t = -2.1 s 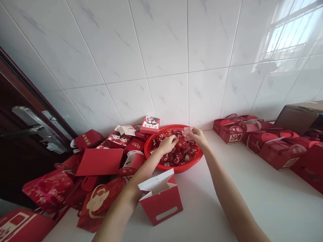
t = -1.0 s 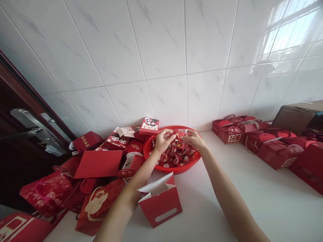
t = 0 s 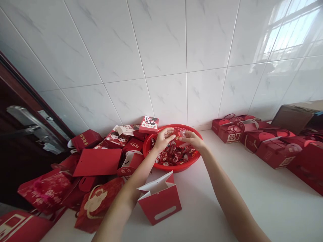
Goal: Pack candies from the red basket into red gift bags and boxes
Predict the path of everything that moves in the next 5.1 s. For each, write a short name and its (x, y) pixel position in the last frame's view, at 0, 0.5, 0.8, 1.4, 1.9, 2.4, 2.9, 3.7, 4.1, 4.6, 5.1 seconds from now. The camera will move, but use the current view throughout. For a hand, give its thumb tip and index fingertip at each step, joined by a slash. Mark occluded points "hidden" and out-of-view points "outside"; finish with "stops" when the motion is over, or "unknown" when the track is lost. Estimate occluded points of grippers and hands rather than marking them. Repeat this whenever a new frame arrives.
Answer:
handful of pink and red wrapped candies: (181, 134) (181, 135) (189, 130) (189, 129) (189, 129) (189, 129) (189, 130) (184, 134) (188, 131) stops
left hand: (175, 136)/(174, 130) (178, 136)/(176, 133) (175, 138)/(178, 137) (175, 153)/(182, 151) (178, 155)/(180, 155) (176, 139)/(176, 141) (163, 134)/(165, 133) (178, 137)/(178, 137) (169, 133)/(172, 136) (165, 142)/(168, 141) (167, 145)/(168, 139)
right hand: (177, 139)/(180, 137) (177, 139)/(180, 137) (183, 130)/(185, 130) (184, 130)/(186, 129) (183, 131)/(186, 130) (183, 132)/(186, 130) (183, 132)/(185, 130) (178, 138)/(184, 137) (182, 131)/(186, 133) (182, 132)/(185, 131) (180, 136)/(186, 133)

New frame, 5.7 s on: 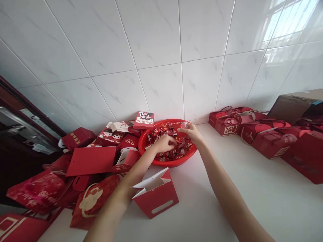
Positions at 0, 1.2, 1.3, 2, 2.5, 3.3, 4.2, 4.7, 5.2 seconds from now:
left hand: (171, 146)/(177, 146) (176, 135)/(170, 137) (176, 134)/(168, 138) (168, 131)/(171, 129) (172, 128)/(172, 126) (175, 130)/(175, 127) (170, 147)/(179, 147) (162, 162)/(160, 160) unknown
right hand: (176, 130)/(182, 129) (179, 124)/(186, 125) (179, 124)/(186, 126) (176, 130)/(180, 128) (174, 133)/(179, 130) (177, 126)/(180, 127) (181, 122)/(185, 123) stops

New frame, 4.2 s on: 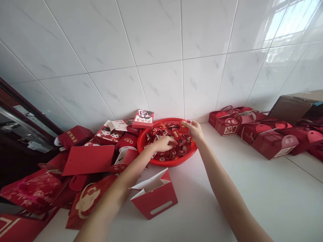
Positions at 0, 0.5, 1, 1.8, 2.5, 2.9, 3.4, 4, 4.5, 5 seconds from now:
red paper gift bag with window: (154, 196) (154, 196) (154, 196) (154, 196) (154, 196) (154, 196) (154, 196) (154, 196) (157, 197) (174, 181)
handful of pink and red wrapped candies: (186, 123) (186, 123) (186, 123) (186, 123) (184, 124) (184, 125) (181, 126) (168, 128) (175, 134) (180, 162)
left hand: (170, 147)/(178, 146) (161, 162)/(159, 159) unknown
right hand: (181, 121)/(185, 123) (180, 122)/(183, 123) (180, 122)/(184, 124) (180, 122)/(184, 124) (178, 125)/(181, 124) (176, 127)/(180, 126) (176, 128)/(178, 126) (169, 132)/(169, 127) (175, 143)/(176, 133) (183, 170)/(177, 161)

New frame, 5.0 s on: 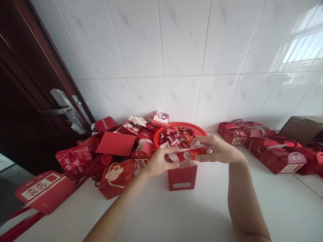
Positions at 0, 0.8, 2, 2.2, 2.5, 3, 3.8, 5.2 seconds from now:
red paper gift bag with window: (182, 174) (186, 170) stops
handful of pink and red wrapped candies: (193, 152) (188, 145) (183, 149) (184, 151) (185, 152) (184, 136) (180, 141) (184, 153)
left hand: (180, 164)/(183, 152) (185, 162)/(186, 151) (186, 159)/(188, 153) (185, 159)/(185, 156) (186, 160)/(187, 154) (183, 146)/(186, 147) (169, 135)/(171, 139) (178, 163)/(183, 156)
right hand: (195, 158)/(191, 151) (185, 151)/(185, 147) (183, 147)/(180, 145) (183, 151)/(182, 152) (180, 151)/(181, 151) (183, 130)/(187, 134) (190, 147)/(193, 147) (188, 152)/(190, 155)

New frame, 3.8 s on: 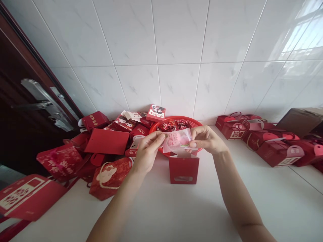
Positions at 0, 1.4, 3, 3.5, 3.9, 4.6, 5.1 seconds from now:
red paper gift bag with window: (184, 167) (183, 168) (178, 180) (179, 180) (181, 176) (188, 169) (192, 170)
handful of pink and red wrapped candies: (178, 140) (183, 152) hidden hidden hidden hidden hidden
left hand: (166, 133)/(168, 137) (176, 162)/(181, 154) (176, 168)/(182, 154) (176, 168)/(182, 155) (176, 166)/(182, 155) (182, 155)/(184, 139) (180, 154)/(182, 154)
right hand: (190, 147)/(193, 145) (187, 150)/(189, 153) (180, 168)/(172, 160) (182, 173)/(173, 165) (180, 153)/(169, 145) (200, 153)/(198, 138) (199, 154)/(195, 148)

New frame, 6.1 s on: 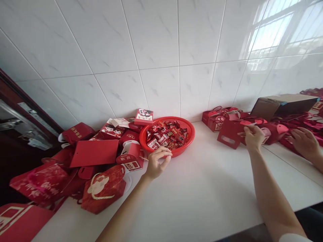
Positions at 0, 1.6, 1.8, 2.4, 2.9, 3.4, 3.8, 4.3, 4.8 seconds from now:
red paper gift bag with window: (95, 153) (97, 154) (97, 152) (153, 162) (159, 174) (166, 181) (172, 170) (171, 174) (172, 175)
left hand: (169, 155)/(173, 158) (82, 158)/(75, 159) (77, 156)/(71, 158) (143, 171)/(153, 168) (187, 174)/(190, 161) (163, 154)/(163, 144) (165, 155)/(166, 155) (164, 152)/(165, 153) (161, 138)/(165, 142)
right hand: (242, 125)/(245, 127) (180, 173)/(175, 178) (179, 174)/(175, 178) (170, 200)/(168, 162) (178, 178)/(174, 165) (180, 159)/(172, 164) (178, 151)/(175, 162) (174, 129)/(173, 130) (173, 136)/(172, 132)

